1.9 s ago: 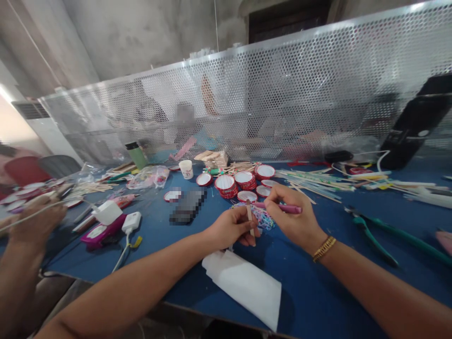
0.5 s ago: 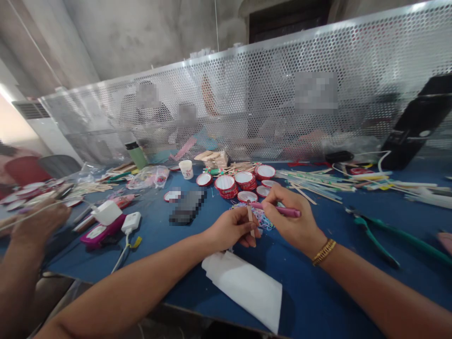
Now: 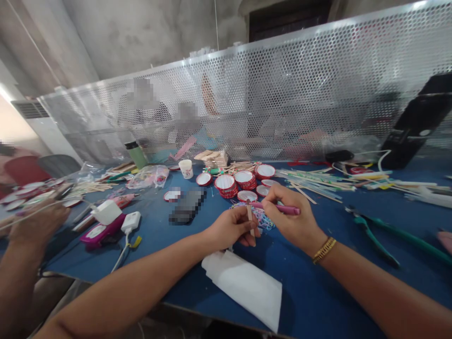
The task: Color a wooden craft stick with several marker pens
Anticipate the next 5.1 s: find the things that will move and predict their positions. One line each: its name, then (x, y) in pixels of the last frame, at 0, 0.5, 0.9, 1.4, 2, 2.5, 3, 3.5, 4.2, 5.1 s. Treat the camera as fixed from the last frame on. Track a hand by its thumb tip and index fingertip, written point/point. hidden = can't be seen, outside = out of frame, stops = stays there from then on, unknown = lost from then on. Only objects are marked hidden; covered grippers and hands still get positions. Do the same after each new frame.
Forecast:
purple marker pen: (277, 208) (271, 201) (277, 201) (275, 200) (274, 202) (274, 202) (275, 201) stops
right hand: (267, 202)/(272, 211) (259, 200)/(256, 196) (266, 195)/(271, 204) stops

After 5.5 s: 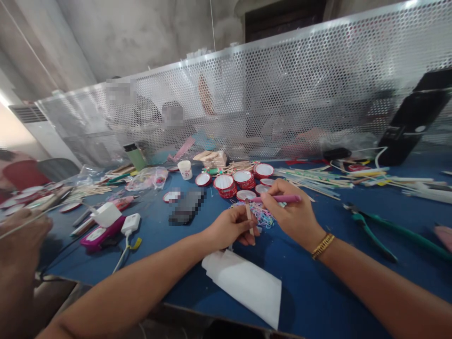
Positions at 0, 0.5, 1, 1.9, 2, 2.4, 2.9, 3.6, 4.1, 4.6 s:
right hand: (264, 194)/(270, 204) (263, 189)/(257, 188) (262, 192)/(256, 187) (263, 194)/(255, 192) (262, 195)/(255, 192) (258, 192)/(256, 195) (268, 198)/(265, 197) (269, 198)/(267, 198) (267, 198)/(269, 204) (268, 198)/(270, 205)

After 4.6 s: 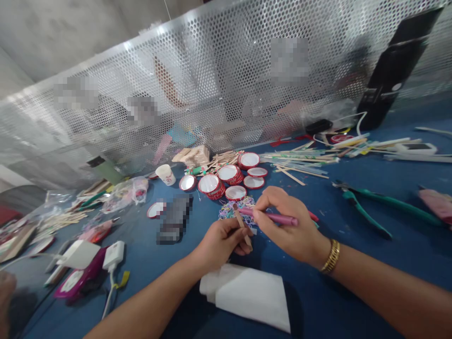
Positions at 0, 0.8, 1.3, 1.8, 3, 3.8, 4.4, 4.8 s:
purple marker pen: (269, 217) (267, 215) (266, 213) (269, 214) (302, 182) (308, 181) (315, 193) (308, 199)
right hand: (258, 210)/(262, 219) (257, 208)/(259, 217) (257, 208)/(259, 217) (258, 208)/(260, 216) (313, 180)/(306, 178) (318, 185)/(313, 180) (324, 198)/(317, 193) (315, 201)/(312, 200)

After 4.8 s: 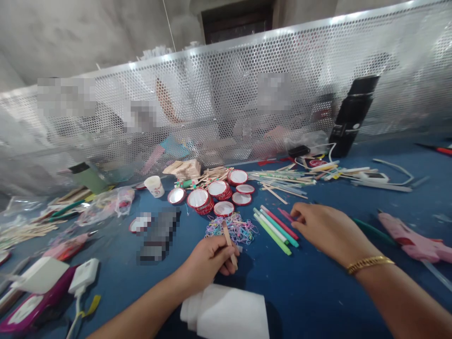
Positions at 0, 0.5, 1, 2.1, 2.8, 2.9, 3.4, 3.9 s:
right hand: (297, 221)/(295, 220) (293, 218)/(293, 220) (304, 211)/(304, 217) (240, 252)/(242, 255) (272, 195)/(268, 194) (272, 196)/(269, 196) (271, 198)/(271, 200) (273, 201)/(275, 205)

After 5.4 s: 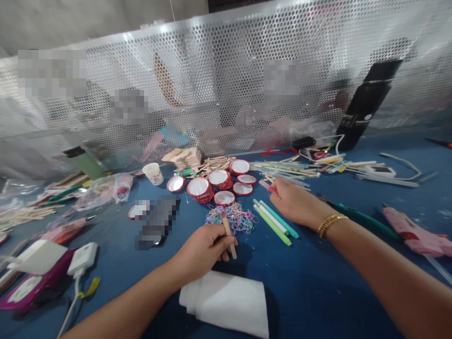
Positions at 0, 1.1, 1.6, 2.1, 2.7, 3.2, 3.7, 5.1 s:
wooden craft stick: (230, 236) (208, 206) (216, 219) (215, 217) (221, 216) (227, 235) stops
pinkish-red marker pen: (274, 191) (240, 218) (237, 224) (246, 215) (277, 192) (278, 183) (263, 223) (251, 236)
clear marker cap: (263, 184) (228, 217) (225, 223) hidden hidden hidden hidden hidden
left hand: (234, 238)/(236, 248) (224, 218)/(222, 215) (223, 219)/(216, 234) (232, 222)/(224, 233) (226, 219)/(228, 231) (237, 228)/(235, 238) (239, 230)/(234, 241) (239, 231)/(233, 243)
right hand: (273, 193)/(274, 194) (240, 221)/(240, 227) (238, 224)/(240, 229) (227, 224)/(229, 225) (272, 194)/(279, 198) (273, 176)/(260, 163) (244, 216)/(233, 215) (243, 229)/(242, 233)

